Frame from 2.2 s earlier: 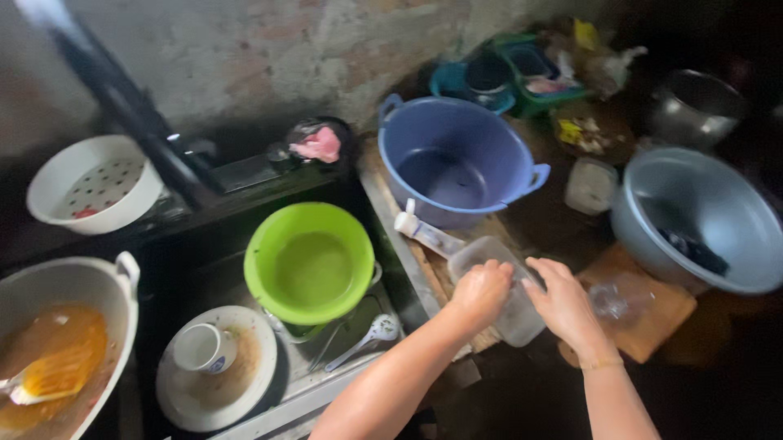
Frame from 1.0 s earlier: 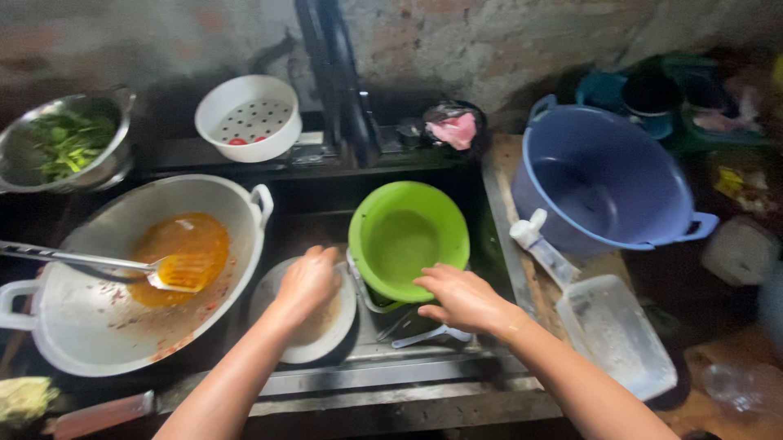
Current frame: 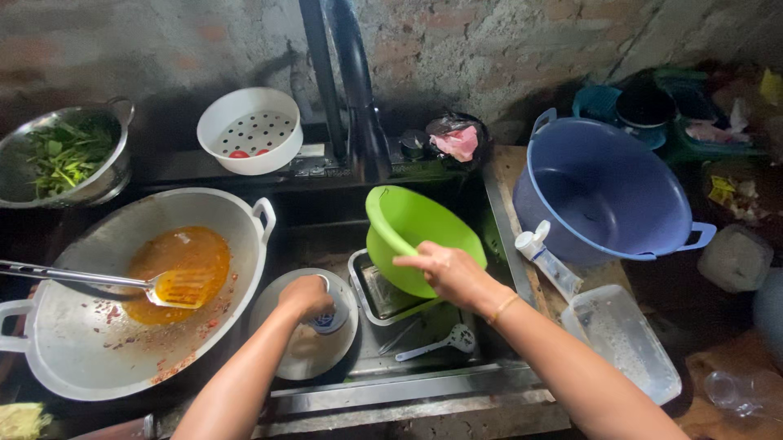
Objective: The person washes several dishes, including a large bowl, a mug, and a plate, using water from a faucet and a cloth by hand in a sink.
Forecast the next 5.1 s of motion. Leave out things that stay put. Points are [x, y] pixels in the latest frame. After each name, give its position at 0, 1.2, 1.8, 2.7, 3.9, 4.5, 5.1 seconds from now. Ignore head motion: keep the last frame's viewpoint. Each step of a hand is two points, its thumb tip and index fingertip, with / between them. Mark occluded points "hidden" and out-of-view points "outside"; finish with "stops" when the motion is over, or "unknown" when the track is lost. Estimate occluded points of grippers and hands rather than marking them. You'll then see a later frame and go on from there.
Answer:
white mug with blue logo: [325, 310] [335, 247] [322, 261] [377, 273] [414, 287] [415, 287] [396, 310]
green plastic bowl: [423, 241] [319, 321] [308, 316] stops
white dishcloth: hidden hidden hidden hidden [369, 263] [395, 244] [375, 277]
rectangular metal tray: [387, 291] [387, 291] [412, 277] [417, 326] stops
left hand: [325, 305]/[319, 302] [339, 242]/[329, 238] [323, 260]/[319, 252] [368, 258]/[381, 257] [372, 245]/[372, 232] [408, 242]/[398, 256] [405, 244]/[406, 257]
right hand: [428, 274]/[397, 263] [343, 369]/[312, 385] [424, 318]/[414, 314] [380, 240]/[374, 223] [434, 268]/[415, 258] [427, 275]/[423, 246] [430, 264]/[418, 272]

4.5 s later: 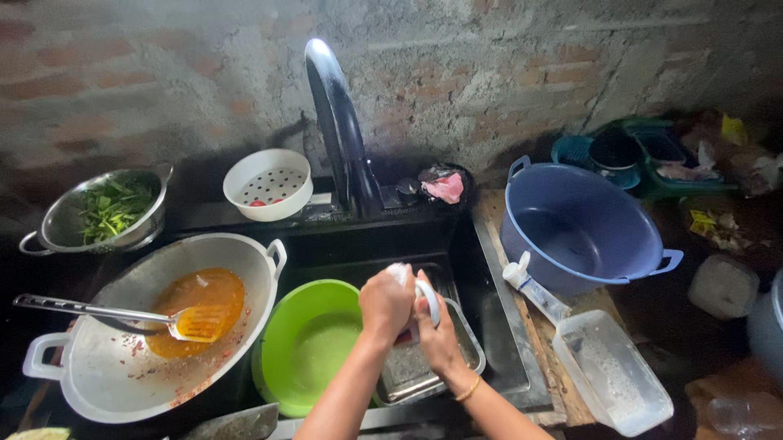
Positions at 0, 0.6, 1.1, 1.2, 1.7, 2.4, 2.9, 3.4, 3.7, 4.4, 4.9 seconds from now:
white mug with blue logo: [414, 308] [397, 329] [409, 303] [411, 310] [401, 311] [406, 258] [389, 276] [383, 273] stops
green plastic bowl: [318, 347] [318, 347] [318, 347] [318, 347] [318, 347] [318, 347] [318, 347] [318, 347] [318, 347] [426, 324] [415, 323]
white dishcloth: [396, 273] [378, 300] [383, 300] [384, 307] [374, 290] [360, 267] [342, 302] [405, 257] [361, 262] [327, 274] [328, 281]
left hand: [408, 270]/[400, 283] [404, 270]/[406, 282] [379, 269]/[391, 271] [377, 268]/[392, 279] [391, 282]/[401, 291] [372, 238]/[367, 237] [342, 262]/[343, 264] [399, 261]/[402, 241] [353, 261]/[357, 253] [316, 270]/[327, 261] [317, 276]/[328, 267]
right hand: [424, 297]/[421, 273] [427, 287]/[417, 295] [420, 296]/[404, 292] [423, 298]/[406, 292] [415, 338]/[409, 329] [395, 272]/[402, 268] [389, 291]/[387, 290] [407, 237]/[379, 249] [378, 271]/[361, 275] [457, 280]/[441, 257] [398, 283]/[380, 265]

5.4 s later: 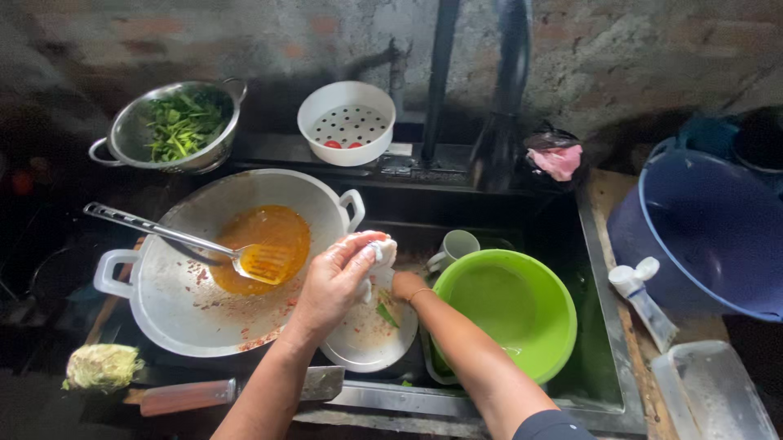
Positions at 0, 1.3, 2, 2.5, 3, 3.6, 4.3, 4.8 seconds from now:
white mug with blue logo: [458, 249] [437, 241] [486, 235] [574, 298] [537, 273] [554, 253] [528, 266] [539, 260]
white dishcloth: [380, 258] [404, 300] [598, 257] [725, 408] stops
left hand: [372, 253]/[386, 241] [399, 293]/[409, 286] [561, 247]/[572, 235] [701, 328]/[688, 308] [386, 208]/[371, 176] [441, 221]/[440, 212] [439, 240]/[441, 237] [420, 246]/[419, 238]
right hand: [391, 295]/[391, 287] [436, 235]/[439, 230] [477, 242]/[460, 234] [520, 294]/[506, 293] [510, 296]/[501, 284] [500, 271]/[497, 257] [507, 205]/[474, 193] [445, 225]/[445, 212]

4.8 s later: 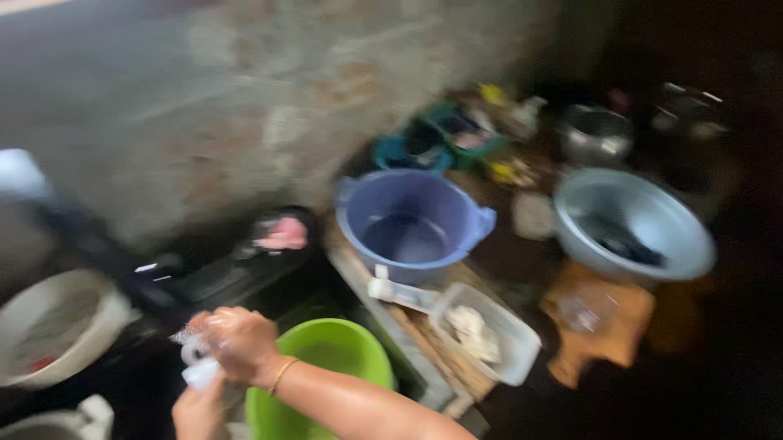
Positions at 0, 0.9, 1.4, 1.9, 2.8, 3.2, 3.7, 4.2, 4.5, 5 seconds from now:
white mug with blue logo: [203, 364] [266, 336] [239, 354] [253, 341] [268, 354] [269, 336] [245, 329] [256, 335] [243, 330] [266, 334]
left hand: [222, 368]/[221, 360] [289, 360]/[276, 360] [219, 342]/[238, 330] [213, 318]/[248, 324] [243, 311]/[249, 328] [238, 327]/[255, 325] [236, 322]/[246, 316] [265, 344]/[267, 353] [235, 329]/[250, 325] [269, 353]/[268, 347]
right hand: [209, 345]/[204, 333] [274, 295]/[268, 320] [223, 329]/[198, 307] [255, 327]/[244, 322] [267, 336]/[260, 322] [296, 297]/[278, 309] [250, 296]/[243, 290] [271, 294]/[263, 306] [266, 297]/[249, 297] [278, 296]/[267, 310]

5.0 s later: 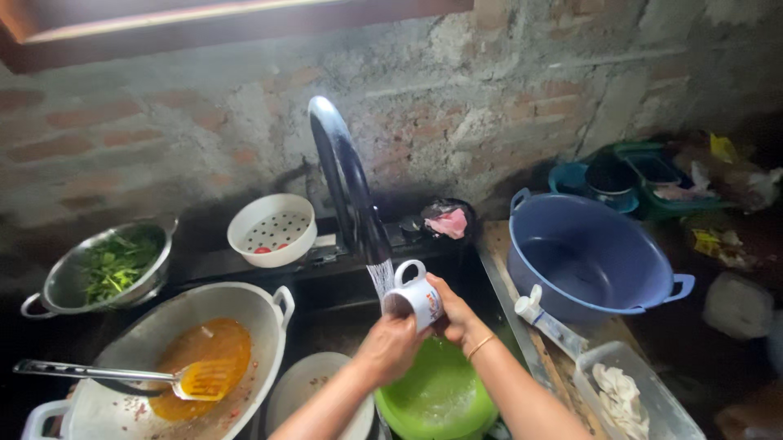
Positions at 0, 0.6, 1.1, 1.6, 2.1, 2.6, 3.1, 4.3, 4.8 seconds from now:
white mug with blue logo: [414, 301] [411, 304] [398, 289] [388, 282] [414, 298] [409, 278] [405, 284] [406, 296] [417, 315]
green plastic bowl: [438, 386] [438, 386] [438, 386] [438, 386] [438, 386] [434, 373] [396, 332] [403, 336] [403, 336]
left hand: [415, 318]/[413, 312] [422, 336]/[424, 313] [392, 272]/[398, 281] [371, 260]/[384, 272] [415, 330]/[406, 321] [390, 335]/[377, 306] [342, 313]/[338, 301] [409, 297]/[412, 296] [421, 355]/[412, 328]
right hand: [432, 273]/[416, 281] [430, 273]/[417, 281] [424, 282]/[407, 279] [420, 272]/[402, 260] [425, 265]/[403, 274] [439, 252]/[408, 259] [436, 255]/[399, 267] [428, 270]/[411, 273] [427, 283]/[416, 302]

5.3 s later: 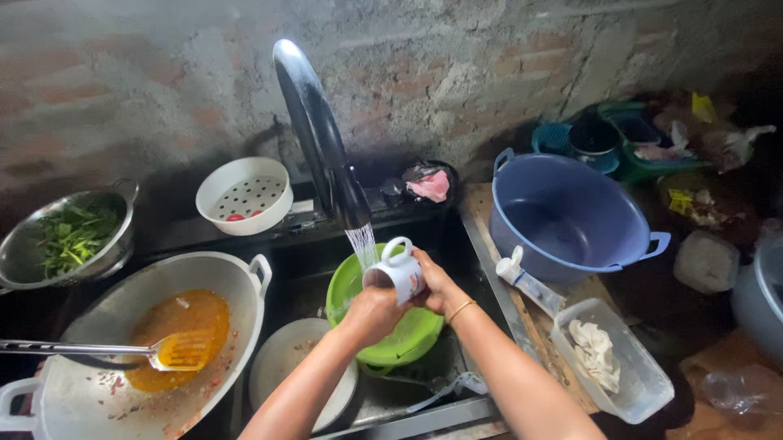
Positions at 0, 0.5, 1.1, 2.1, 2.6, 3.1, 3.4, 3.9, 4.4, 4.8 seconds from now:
white mug with blue logo: [395, 277] [393, 286] [385, 302] [388, 298] [401, 289] [381, 319] [396, 293] [405, 271] [384, 282] [415, 276]
left hand: [410, 305]/[405, 299] [388, 249]/[386, 251] [378, 253]/[373, 271] [388, 244]/[379, 266] [410, 278]/[379, 251] [378, 243]/[375, 265] [390, 261]/[386, 279] [410, 294]/[410, 285] [291, 228]/[298, 231] [288, 228]/[286, 226]
right hand: [412, 248]/[394, 261] [392, 257]/[382, 260] [388, 280]/[387, 267] [394, 259]/[377, 261] [422, 258]/[395, 276] [389, 272]/[373, 279] [401, 250]/[379, 271] [423, 244]/[412, 255] [383, 271]/[389, 248] [400, 278]/[406, 243]

